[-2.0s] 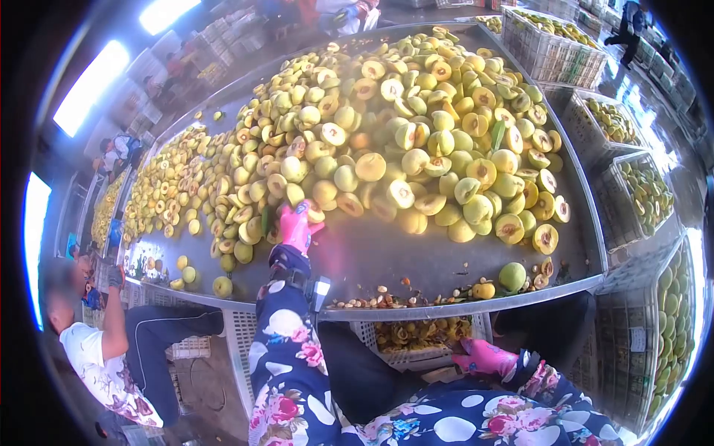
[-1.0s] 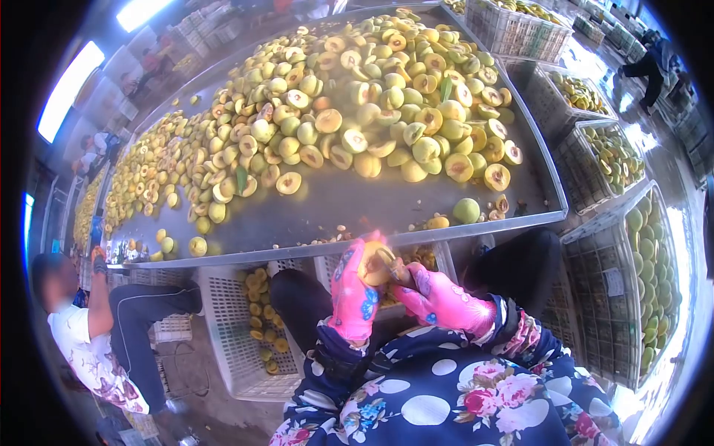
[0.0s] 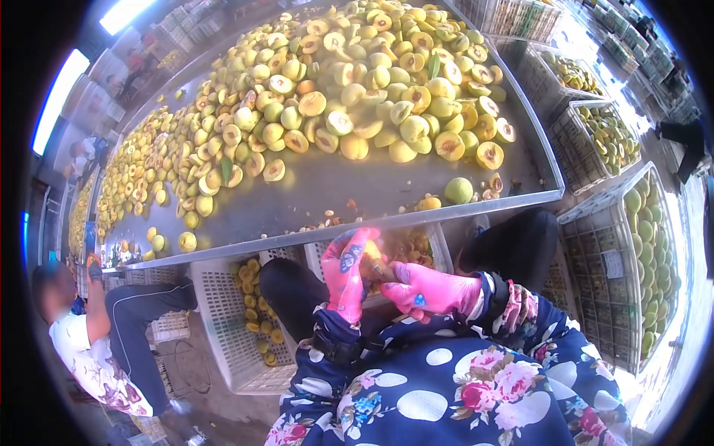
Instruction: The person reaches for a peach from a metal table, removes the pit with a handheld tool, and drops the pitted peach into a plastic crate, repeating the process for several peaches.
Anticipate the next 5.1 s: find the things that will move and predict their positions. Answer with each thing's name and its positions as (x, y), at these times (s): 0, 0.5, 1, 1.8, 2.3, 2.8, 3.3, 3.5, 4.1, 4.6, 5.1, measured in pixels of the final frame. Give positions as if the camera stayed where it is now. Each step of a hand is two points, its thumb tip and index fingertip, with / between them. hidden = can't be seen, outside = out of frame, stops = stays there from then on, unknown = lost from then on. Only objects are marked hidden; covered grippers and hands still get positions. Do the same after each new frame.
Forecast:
metal pitting tool: (380, 271) (378, 272) (378, 278) (404, 283) (407, 270) (380, 254) (373, 262) (373, 263) (378, 273) (378, 270) (411, 296)
yellow peach half: (273, 171) (273, 171) (273, 171) (273, 171) (297, 170) (316, 228) (345, 254) (350, 253) (367, 255) (360, 252) hidden
left hand: (363, 234)/(369, 233) (363, 240)/(369, 237) (367, 249)/(374, 249) (235, 231)/(234, 240) (298, 168)/(292, 161) (294, 212)/(323, 200) (322, 232)/(355, 221) (333, 232)/(358, 225) (356, 238)/(371, 233) (339, 238)/(358, 229) (253, 200)/(244, 185)
right hand: (385, 290)/(390, 295) (381, 286)/(400, 304) (381, 294)/(403, 306) (402, 298)/(412, 291) (406, 283)/(416, 286) (385, 275)/(391, 274) (381, 285)/(389, 281) (379, 286)/(384, 276) (382, 287)/(384, 296) (398, 285)/(393, 306) (418, 301)/(420, 292)

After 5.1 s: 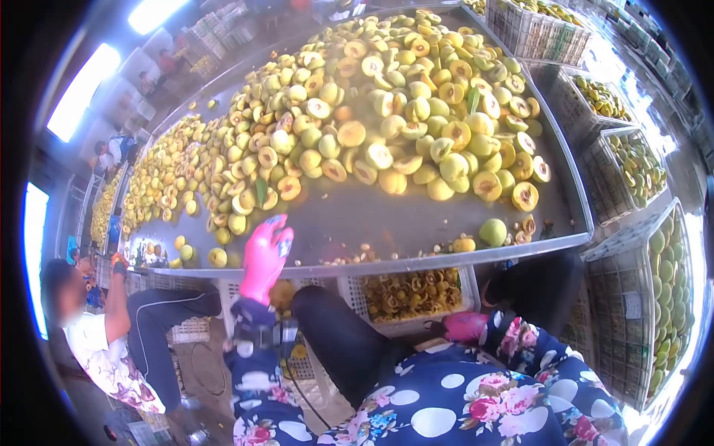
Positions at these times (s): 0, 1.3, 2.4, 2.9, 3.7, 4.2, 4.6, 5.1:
metal pitting tool: (437, 327) (416, 297) (420, 316) (426, 316) (433, 308) (403, 297) (419, 305) (418, 311)
yellow peach half: (334, 169) (383, 285) (409, 300) (342, 295) hidden hidden hidden hidden
yellow peach half: (289, 187) (289, 187) (289, 187) (289, 187) (305, 191) (367, 275) (398, 299) (409, 299)
left hand: (291, 233)/(281, 216) (355, 265)/(390, 251) (400, 281)/(408, 276) (330, 275)/(336, 270) (308, 188)/(302, 187) (343, 255)/(371, 248) (379, 276)/(404, 268) (395, 278)/(411, 276)
right hand: (443, 333)/(446, 324) (426, 323)/(432, 313) (422, 333)/(427, 329) (436, 330)/(436, 342) (433, 318)/(445, 316) (409, 321)/(414, 313) (422, 329)/(431, 322) (419, 328)/(426, 313)

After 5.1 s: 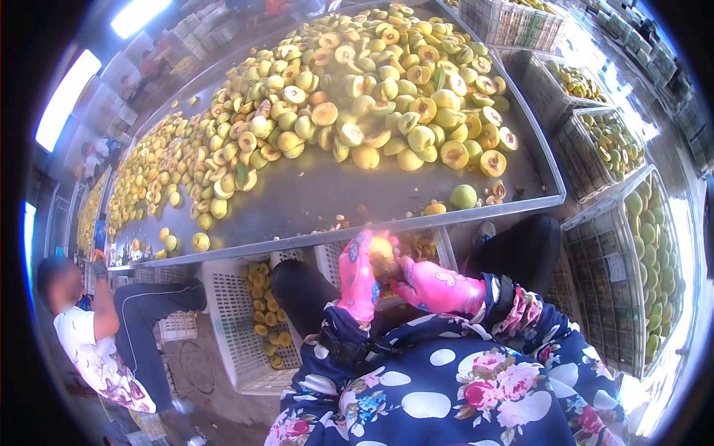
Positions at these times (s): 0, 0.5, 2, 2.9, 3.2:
metal pitting tool: (390, 268) (384, 265) (397, 237) (401, 253) (401, 255)
yellow peach half: (380, 253) (357, 242) hidden hidden hidden
yellow peach half: hidden hidden (373, 227) (389, 239) (391, 244)
left hand: (365, 234)/(382, 233) (330, 231)/(349, 224) (351, 210)/(377, 203) (377, 217)/(393, 220) (383, 223)/(393, 222)
right hand: (392, 283)/(399, 270) (399, 281)/(395, 300) (402, 259)/(405, 257) (405, 271)/(407, 262) (408, 275)/(414, 265)

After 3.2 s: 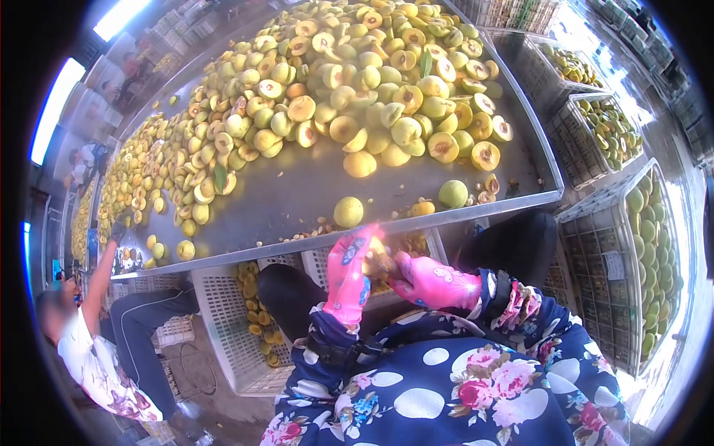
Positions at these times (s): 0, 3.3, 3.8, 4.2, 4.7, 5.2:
metal pitting tool: (386, 263) hidden (426, 210) (400, 225) (384, 229) (393, 230)
yellow peach half: hidden hidden (379, 208) (363, 211) (359, 221) (368, 222)

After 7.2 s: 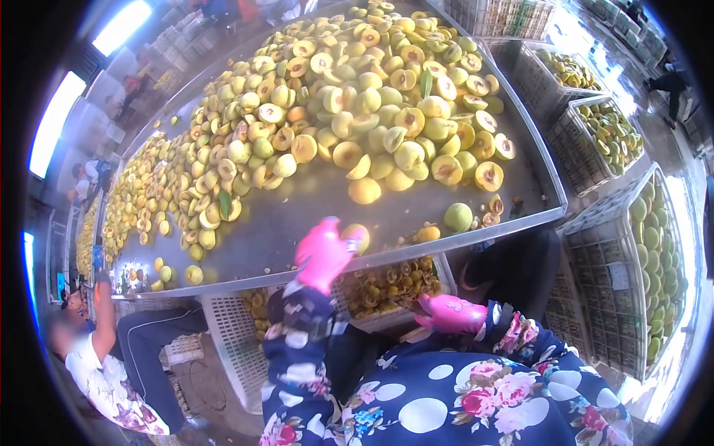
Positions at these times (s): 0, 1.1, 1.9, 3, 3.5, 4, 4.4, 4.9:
metal pitting tool: (415, 306) (410, 271) (391, 300) (391, 308) (386, 311) (413, 301) (398, 276) (388, 286)
greenish peach half: (356, 237) (386, 285) (362, 291) (382, 290) (277, 300) hidden hidden hidden
yellow peach half: hidden (296, 198) (296, 198) (296, 198) (296, 198) (294, 194) (324, 228) (357, 285)
left hand: (356, 239)/(332, 227) (361, 276)/(381, 255) (334, 277)/(355, 258) (367, 274)/(379, 269) (261, 288)/(266, 277) (291, 197)/(282, 199) (328, 227)/(330, 213) (337, 256)/(364, 245)
right hand: (419, 318)/(426, 307) (404, 289)/(401, 279) (393, 323)/(396, 321) (395, 329)/(399, 328) (392, 329)/(394, 335) (412, 312)/(420, 303) (399, 298)/(400, 296) (391, 309)/(397, 306)

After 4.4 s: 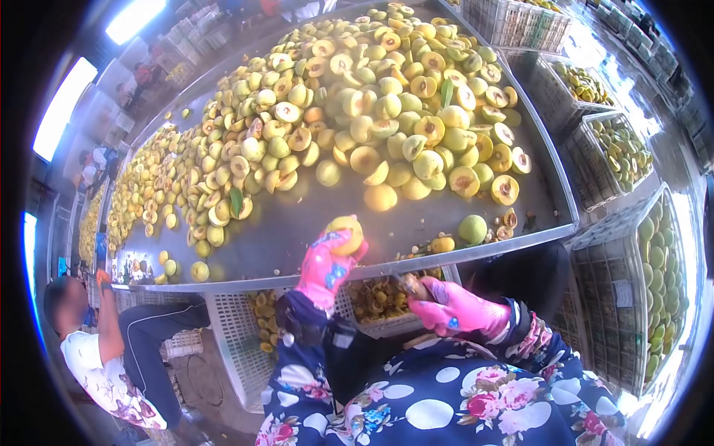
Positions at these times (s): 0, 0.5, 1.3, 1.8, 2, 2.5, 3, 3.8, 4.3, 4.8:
metal pitting tool: (414, 287) (405, 297) (396, 308) (393, 311) (390, 314) (409, 321) (437, 307) (444, 297) (405, 306) (404, 305)
yellow peach half: (344, 235) (379, 297) (388, 299) (387, 299) (385, 303) hidden hidden hidden hidden hidden
yellow peach half: (377, 174) (377, 174) (377, 174) (377, 174) (377, 174) (377, 174) (383, 176) (358, 235) (379, 293) (390, 297)
left hand: (344, 233)/(346, 219) (354, 264)/(382, 254) (365, 276)/(379, 265) (366, 276)/(385, 268) (362, 279)/(382, 268) (265, 279)/(254, 273) (376, 169)/(372, 179) (333, 228)/(359, 209) (351, 274)/(384, 262) (371, 277)/(391, 268)
right hand: (414, 309)/(414, 306) (407, 319)/(412, 317) (398, 325)/(404, 332) (401, 327)/(399, 343) (399, 326)/(396, 342) (413, 332)/(420, 326) (437, 321)/(445, 316) (444, 315)/(444, 314) (411, 330)/(416, 317) (411, 326)/(418, 315)

